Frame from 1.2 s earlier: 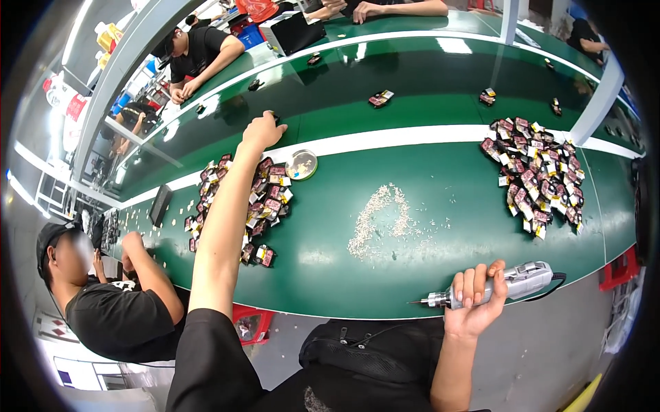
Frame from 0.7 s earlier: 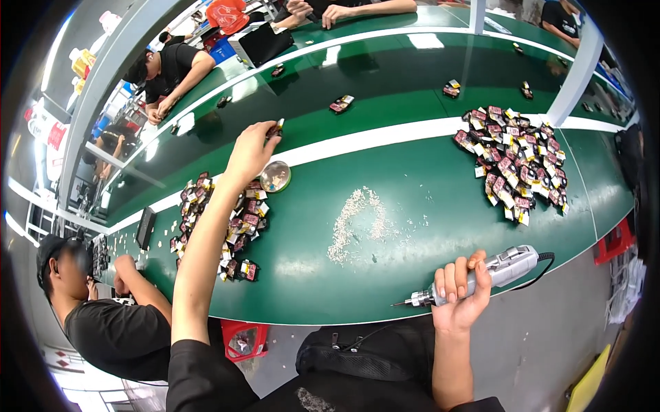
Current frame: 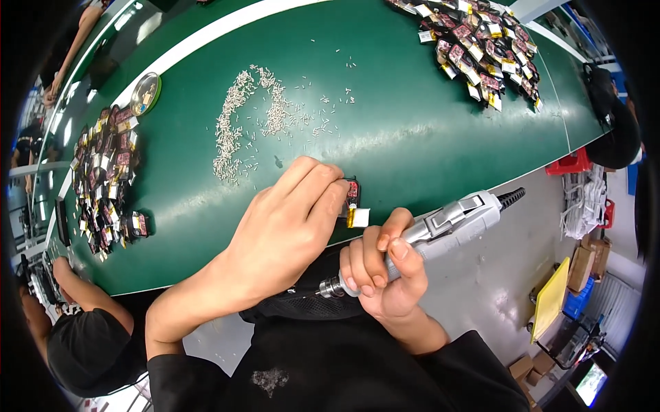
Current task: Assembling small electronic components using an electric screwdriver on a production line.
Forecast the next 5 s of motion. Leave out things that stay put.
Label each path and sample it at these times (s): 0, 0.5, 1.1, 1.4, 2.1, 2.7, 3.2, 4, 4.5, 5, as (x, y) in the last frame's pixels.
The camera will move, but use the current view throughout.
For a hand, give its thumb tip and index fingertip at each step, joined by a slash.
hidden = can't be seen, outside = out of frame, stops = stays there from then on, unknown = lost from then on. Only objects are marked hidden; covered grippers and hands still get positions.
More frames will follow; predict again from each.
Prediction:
silver electric screwdriver: (418, 243) (423, 235) (475, 178) (469, 178) (465, 205) (471, 190) (456, 179) (479, 162) (466, 169) (454, 172)
small black circuit module with battery: (353, 201) (362, 205) (364, 210) (364, 210) (364, 207) (366, 210) (365, 210) (364, 214) hidden hidden
left hand: (327, 211)/(344, 186) (328, 231)/(344, 197) (323, 236)/(342, 201) (323, 236)/(343, 200) (339, 236)/(348, 201) (336, 243)/(345, 203) (331, 237)/(345, 199) (330, 239)/(339, 204) (82, 184)/(72, 172) (206, 137)/(205, 124)
right hand: (395, 240)/(390, 241) (407, 244)/(398, 245) (540, 152)/(486, 155) (539, 144)/(484, 156) (566, 186)/(507, 184) (560, 164)/(510, 166) (538, 143)/(483, 151) (456, 173)/(443, 155) (471, 147)/(455, 154) (468, 151)/(452, 158)

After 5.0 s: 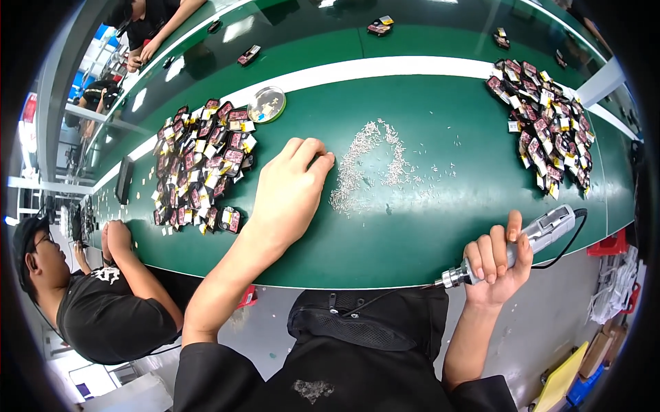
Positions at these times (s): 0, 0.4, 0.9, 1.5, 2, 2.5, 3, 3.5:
silver electric screwdriver: (514, 248) (512, 252) (497, 277) (507, 287) (504, 276) (517, 259) (510, 248) (511, 250)
small black circuit module with battery: (249, 55) (249, 55) (249, 55) (249, 55) (249, 55) (249, 55) (213, 71) (320, 86)
left hand: (324, 169)/(328, 158) (327, 182)/(323, 181) (382, 269)/(391, 290) (400, 285)/(402, 300) (409, 276)/(408, 282) (213, 93)/(213, 97) (216, 76)/(204, 75) (300, 105)/(314, 80)
right hand: (526, 234)/(514, 237) (525, 235)/(514, 239) (562, 252)/(544, 254) (569, 264)/(552, 260) (561, 254)/(545, 251) (534, 238)/(525, 242) (521, 229)/(510, 233) (524, 235)/(514, 238)

